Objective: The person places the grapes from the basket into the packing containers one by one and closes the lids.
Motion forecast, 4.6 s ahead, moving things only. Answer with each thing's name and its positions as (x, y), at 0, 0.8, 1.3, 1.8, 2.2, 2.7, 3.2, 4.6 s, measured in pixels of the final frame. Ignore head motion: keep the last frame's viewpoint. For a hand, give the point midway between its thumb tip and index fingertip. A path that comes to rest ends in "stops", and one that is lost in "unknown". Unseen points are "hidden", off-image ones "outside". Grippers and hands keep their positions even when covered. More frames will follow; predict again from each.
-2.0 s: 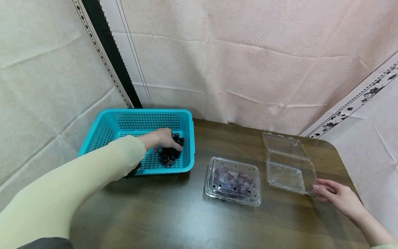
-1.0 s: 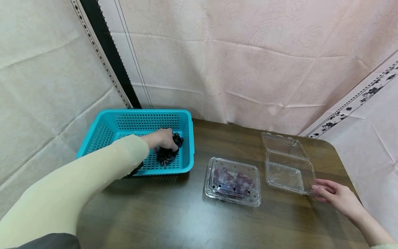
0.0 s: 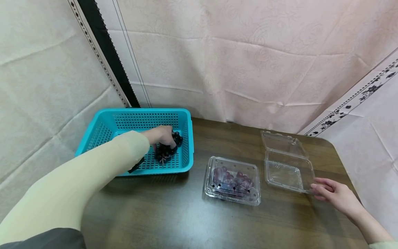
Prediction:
bunch of black grapes: (167, 147) (167, 148) (168, 148) (167, 148) (167, 149) (166, 148) (163, 143) (186, 119)
left hand: (172, 135) (172, 137) (175, 139) (174, 137) (176, 139) (175, 138) (169, 134) (191, 109)

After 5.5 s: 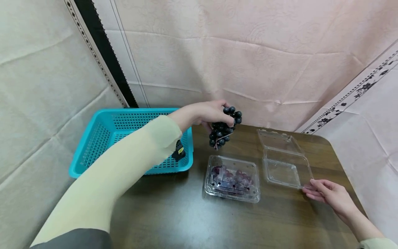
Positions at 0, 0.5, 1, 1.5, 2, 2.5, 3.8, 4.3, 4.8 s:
bunch of black grapes: (224, 127) (245, 131) (265, 140) (275, 148) (280, 153) (282, 157) (284, 169) stops
left hand: (231, 118) (252, 123) (272, 133) (285, 141) (292, 147) (295, 153) (293, 171) stops

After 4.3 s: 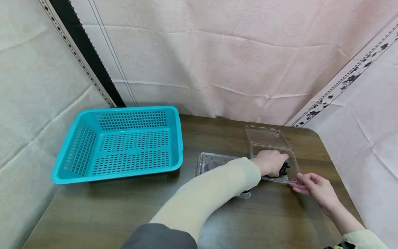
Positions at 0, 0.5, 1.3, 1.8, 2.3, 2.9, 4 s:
left hand: (281, 168) (283, 167) (261, 137) (257, 131) (250, 126) (253, 127) (260, 124)

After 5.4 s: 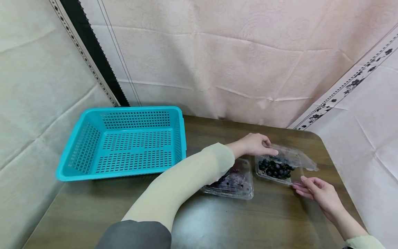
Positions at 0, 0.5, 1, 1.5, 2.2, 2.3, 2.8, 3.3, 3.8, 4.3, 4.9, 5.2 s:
left hand: (273, 150) (271, 157) (269, 161) (269, 162) (267, 160) (267, 158) (272, 147) (274, 160) (283, 183) (282, 182) (274, 182) (274, 180)
right hand: (297, 180) (299, 179) (303, 179) (302, 182) (300, 183) (300, 184) (301, 183) (302, 184) (302, 185) (304, 184) (307, 184) (309, 184)

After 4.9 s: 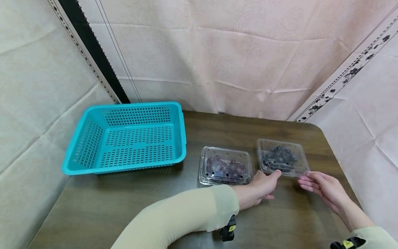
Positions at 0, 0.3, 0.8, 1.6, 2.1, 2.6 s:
right hand: (305, 174) (308, 174) (311, 176) stops

